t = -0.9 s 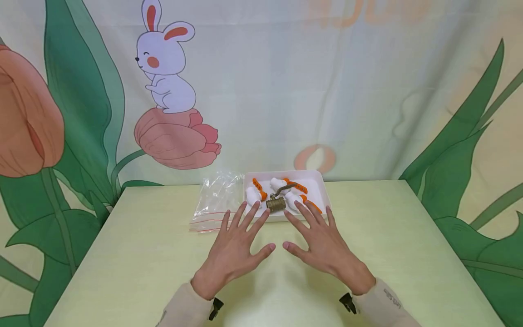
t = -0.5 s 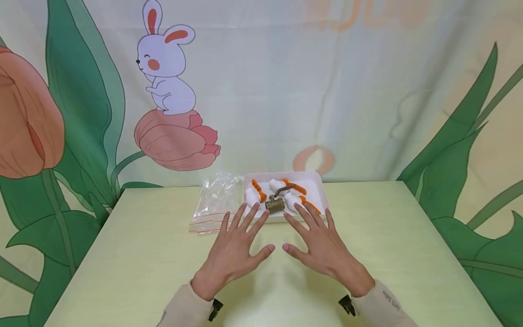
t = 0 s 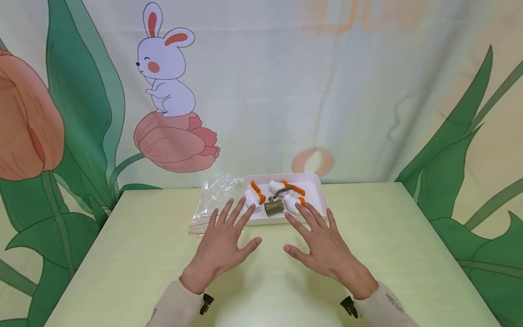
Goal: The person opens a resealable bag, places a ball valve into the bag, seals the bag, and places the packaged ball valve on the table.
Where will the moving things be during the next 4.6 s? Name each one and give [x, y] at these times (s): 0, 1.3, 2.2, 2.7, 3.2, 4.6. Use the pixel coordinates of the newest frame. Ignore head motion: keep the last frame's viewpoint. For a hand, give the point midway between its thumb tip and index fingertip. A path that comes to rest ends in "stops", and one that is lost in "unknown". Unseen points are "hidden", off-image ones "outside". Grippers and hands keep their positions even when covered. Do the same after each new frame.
clear resealable bag with red strip: [217, 203] [223, 201] [220, 200] [220, 199] [224, 190] [250, 193]
left hand: [252, 215] [224, 200] [222, 206] [220, 203] [219, 191] [236, 185]

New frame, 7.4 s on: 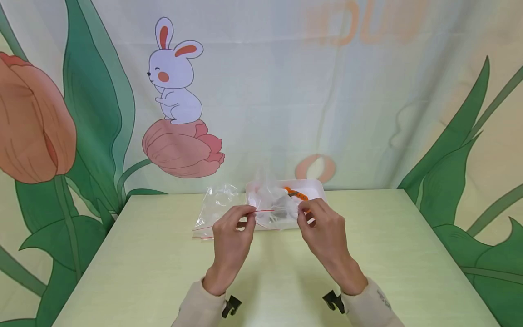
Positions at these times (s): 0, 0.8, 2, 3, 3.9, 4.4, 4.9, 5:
clear resealable bag with red strip: [274, 205] [272, 207] [257, 214] [248, 217] stops
left hand: [250, 207] [246, 209] [234, 209] [226, 209] stops
right hand: [291, 206] [288, 208] [284, 205] [285, 202] [288, 196] unknown

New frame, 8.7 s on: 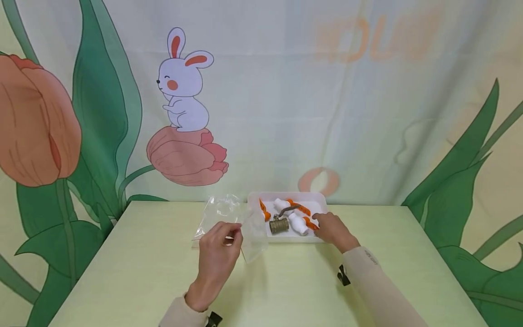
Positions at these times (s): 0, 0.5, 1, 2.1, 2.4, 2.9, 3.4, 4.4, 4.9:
clear resealable bag with red strip: [253, 236] [254, 236] [253, 237] [255, 236] [257, 236] [260, 235] [259, 233] [259, 230] [261, 228]
white ball valve with orange handle: [300, 224] [300, 224] [300, 224] [300, 223] [301, 222] [305, 222] [307, 213] [309, 205] [309, 209]
right hand: [302, 218] [306, 222] [306, 224] [305, 217] [305, 214] [310, 212] [312, 203] [319, 192] [322, 194]

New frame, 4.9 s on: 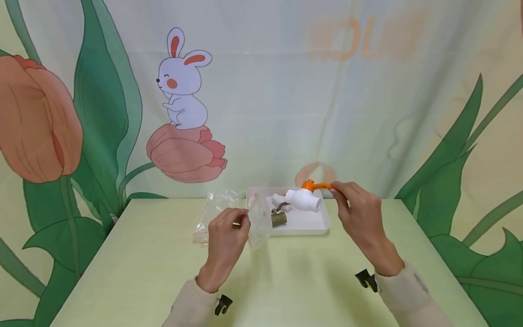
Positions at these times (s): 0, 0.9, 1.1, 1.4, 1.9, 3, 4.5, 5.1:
clear resealable bag with red strip: [260, 221] [270, 218] [271, 218] [272, 219] [273, 221] [278, 227] [279, 239] [275, 237]
white ball valve with orange handle: [304, 198] [292, 214] [289, 218] [286, 223] [285, 227] [285, 225] [281, 245] [274, 247]
left hand: [243, 209] [254, 206] [255, 205] [257, 205] [258, 206] [267, 211] [271, 212] [265, 210]
right hand: [317, 187] [308, 197] [304, 201] [298, 205] [295, 209] [288, 208] [280, 217] [281, 215]

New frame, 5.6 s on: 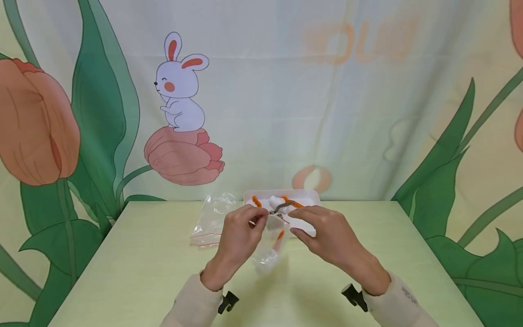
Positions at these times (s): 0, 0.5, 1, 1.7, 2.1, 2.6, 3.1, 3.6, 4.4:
clear resealable bag with red strip: [269, 243] [264, 240] [265, 242] [271, 247] [275, 248] [279, 247] stops
white ball valve with orange handle: [267, 257] [262, 255] [265, 256] [276, 265] [280, 265] stops
left hand: [261, 210] [259, 207] [262, 208] [262, 213] [264, 214] [270, 211] [278, 211] stops

